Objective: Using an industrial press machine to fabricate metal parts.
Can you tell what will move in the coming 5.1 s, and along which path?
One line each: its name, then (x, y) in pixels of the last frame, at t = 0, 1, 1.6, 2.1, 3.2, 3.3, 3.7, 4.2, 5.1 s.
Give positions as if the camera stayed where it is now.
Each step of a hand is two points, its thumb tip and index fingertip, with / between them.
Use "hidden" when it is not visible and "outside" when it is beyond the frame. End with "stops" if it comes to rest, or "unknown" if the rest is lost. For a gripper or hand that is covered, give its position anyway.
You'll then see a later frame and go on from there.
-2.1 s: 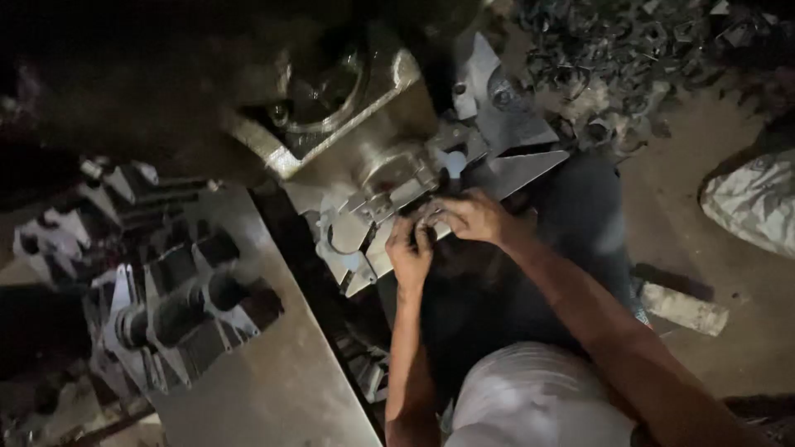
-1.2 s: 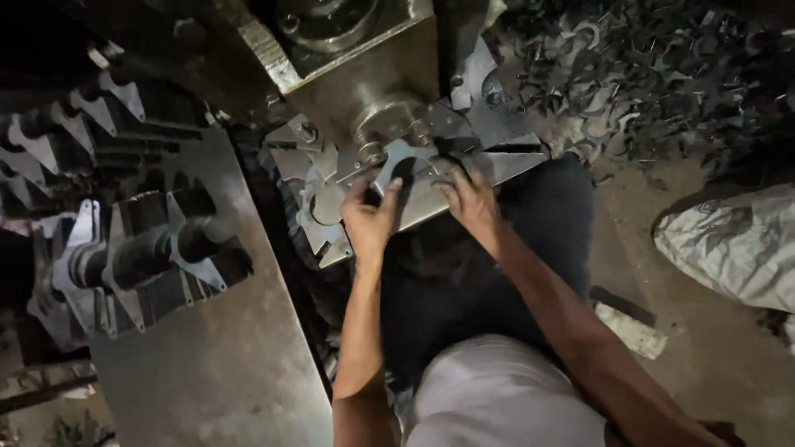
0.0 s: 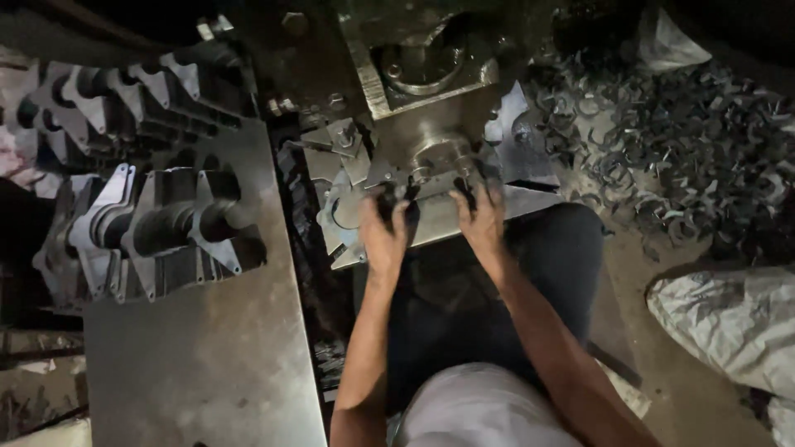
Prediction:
notched flat metal plate: (329, 220) (318, 206) (378, 198) (371, 196) (412, 196) (419, 190) (459, 172) (462, 166) (442, 158)
left hand: (396, 206)/(379, 195) (326, 225)/(295, 217) (396, 210)/(396, 216) (393, 217)/(391, 218) (406, 205)/(404, 200) (415, 211)/(412, 206) (418, 222)/(419, 216) (418, 220)/(421, 214) (425, 189)/(427, 169)
right hand: (454, 193)/(469, 175) (432, 243)/(429, 244) (430, 224)/(430, 237) (426, 212)/(426, 228) (450, 230)/(442, 233) (446, 231)/(437, 229) (445, 228)/(437, 212) (440, 223)/(434, 209) (446, 196)/(459, 175)

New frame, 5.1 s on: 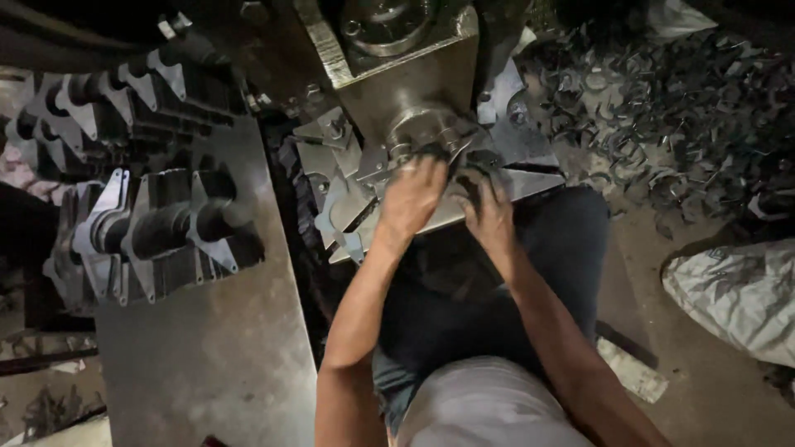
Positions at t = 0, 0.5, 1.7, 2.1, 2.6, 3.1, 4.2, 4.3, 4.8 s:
notched flat metal plate: (455, 159) (430, 169) (469, 161) hidden hidden hidden hidden hidden hidden
notched flat metal plate: (328, 221) (328, 221) (333, 210) (370, 208) (405, 195) (400, 197) (414, 193) (422, 183) (462, 171)
left hand: (436, 186)/(438, 166) (404, 206)/(404, 201) (329, 217)/(315, 229) (370, 222)/(362, 219) (403, 191)/(400, 202) (393, 212)/(393, 218) (410, 206)/(398, 196) (413, 213)/(412, 205) (422, 221)/(422, 216)
right hand: (458, 193)/(470, 171) (472, 187)/(471, 173) (455, 176)/(465, 175) (492, 219)/(493, 206) (436, 209)/(437, 226) (432, 209)/(430, 225) (454, 218)/(446, 223) (449, 222)/(437, 215) (452, 214)/(444, 200)

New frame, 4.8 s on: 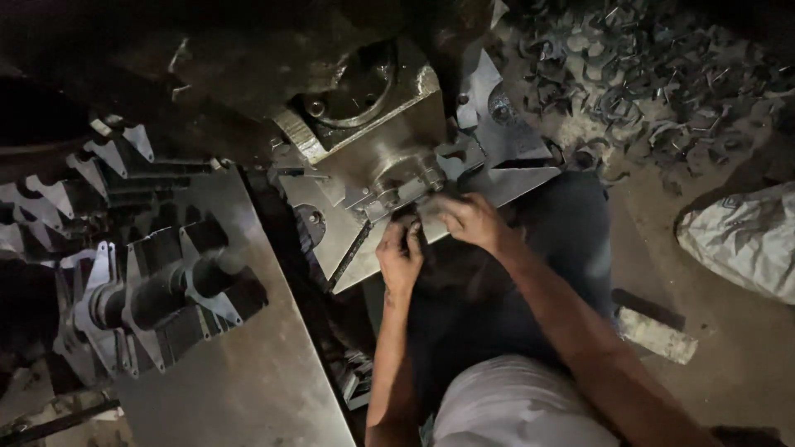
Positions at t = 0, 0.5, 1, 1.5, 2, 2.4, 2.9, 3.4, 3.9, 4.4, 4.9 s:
notched flat metal plate: (442, 170) (438, 161) (412, 168) (418, 189) (418, 186) hidden hidden hidden hidden hidden hidden
stack of notched metal plates: (209, 281) (209, 281) (209, 281) (209, 281) (209, 281) (209, 281) (209, 281) (209, 281) (186, 274) (226, 272) (260, 297)
left hand: (412, 226)/(411, 221) (425, 190)/(430, 170) (396, 213)/(383, 205) (392, 209)/(384, 206) (391, 211)/(377, 204) (340, 242)/(337, 238) (351, 243)/(341, 246) (296, 284)/(290, 278) (229, 309)/(216, 317) (239, 294)/(228, 288) (260, 295)/(242, 290)
right hand: (440, 214)/(429, 202) (450, 190)/(455, 177) (457, 187)/(448, 166) (459, 184)/(447, 168) (442, 180)/(453, 157) (504, 151)/(502, 142) (401, 253)/(405, 259) (317, 267)/(314, 246) (228, 301)/(201, 263) (277, 291)/(249, 259) (297, 314)/(299, 286)

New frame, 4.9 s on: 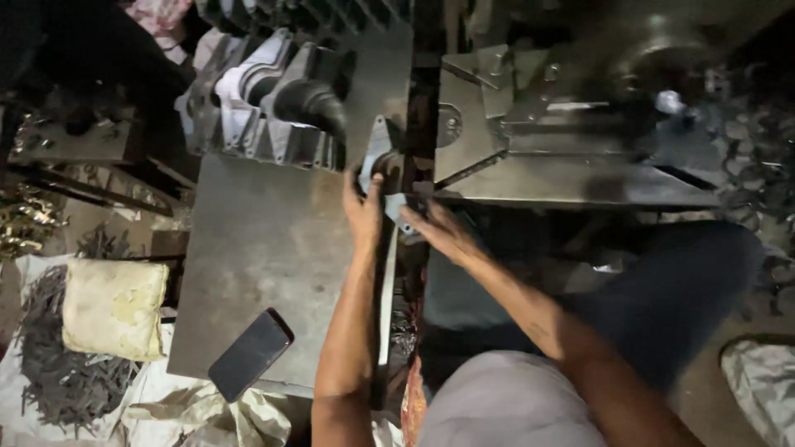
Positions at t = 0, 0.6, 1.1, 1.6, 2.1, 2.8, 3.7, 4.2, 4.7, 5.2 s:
stack of notched metal plates: (380, 178) (447, 178) (463, 164) (480, 135) (469, 128) stops
notched flat metal plate: hidden hidden hidden hidden hidden (538, 157) (558, 132) (595, 149) (566, 147) (621, 135)
left hand: (377, 176)/(363, 162) (440, 181)/(433, 161) (446, 168)/(447, 141) (458, 141)/(458, 111) (452, 135)/(428, 133) (535, 160)/(523, 164) (548, 170)/(549, 172) (561, 160)/(569, 129) (537, 157)/(536, 154) (554, 173)/(563, 160)
right hand: (403, 212)/(411, 190) (451, 217)/(452, 211) (473, 213)/(471, 207) (504, 184)/(490, 182) (530, 214)/(513, 217) (588, 191)/(565, 189) (587, 157)/(569, 179) (615, 154)/(619, 145) (582, 199)/(569, 196) (570, 190)/(578, 166)

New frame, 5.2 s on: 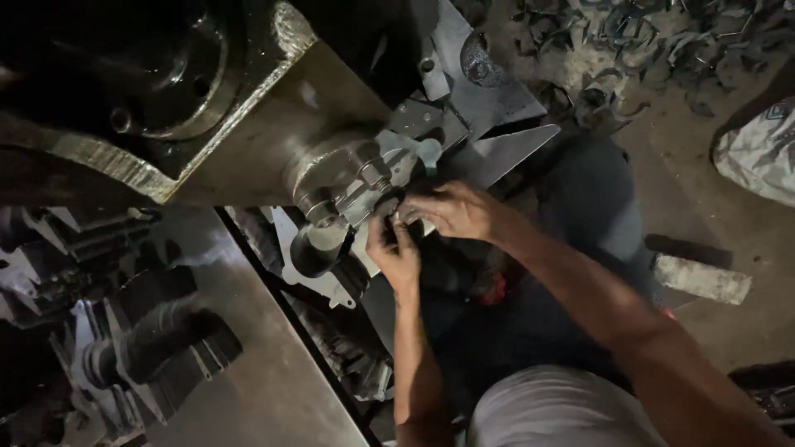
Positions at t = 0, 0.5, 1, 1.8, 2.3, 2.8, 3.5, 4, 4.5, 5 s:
notched flat metal plate: (414, 154) (388, 169) (373, 150) (394, 175) (390, 176) (539, 50) hidden hidden hidden hidden
notched flat metal plate: hidden hidden hidden hidden hidden (279, 242) (359, 202) (352, 203) (371, 192) (399, 152)
left hand: (396, 218)/(393, 203) (410, 215)/(403, 211) (383, 187)/(363, 181) (366, 206)/(368, 205) (337, 222)/(323, 218) (300, 253)/(268, 249) (368, 223)/(375, 225) (377, 236)/(363, 231) (352, 208)/(347, 201) (389, 216)/(389, 210)
right hand: (419, 218)/(406, 199) (405, 208)/(395, 195) (421, 182)/(416, 151) (429, 159)/(420, 143) (413, 168)/(422, 142) (513, 64)/(525, 66) (400, 206)/(408, 223) (402, 198)/(409, 215) (420, 167)/(402, 168) (413, 201)/(394, 187)

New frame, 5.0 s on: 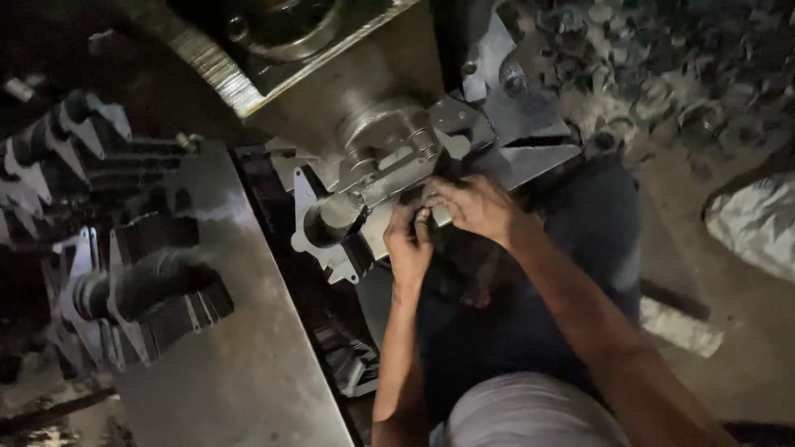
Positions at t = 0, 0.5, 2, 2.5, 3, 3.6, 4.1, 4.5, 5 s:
notched flat metal plate: (441, 149) (437, 154) (422, 172) hidden hidden hidden hidden hidden hidden
notched flat metal plate: hidden hidden hidden (291, 212) (378, 193) (373, 197) (414, 187) (388, 186) (412, 156)
left hand: (420, 211)/(420, 204) (428, 214)/(425, 202) (384, 215)/(358, 200) (294, 230)/(282, 236) (382, 211)/(380, 212) (387, 219)/(387, 219) (388, 214)/(376, 197) (380, 205)/(378, 198) (392, 212)/(391, 203)
right hand: (446, 200)/(430, 183) (444, 188)/(460, 142) (444, 167)/(460, 140) (579, 103)/(582, 115) (418, 217)/(415, 229) (407, 199)/(412, 216) (446, 183)/(457, 193) (430, 216)/(415, 218) (415, 209)/(404, 190)

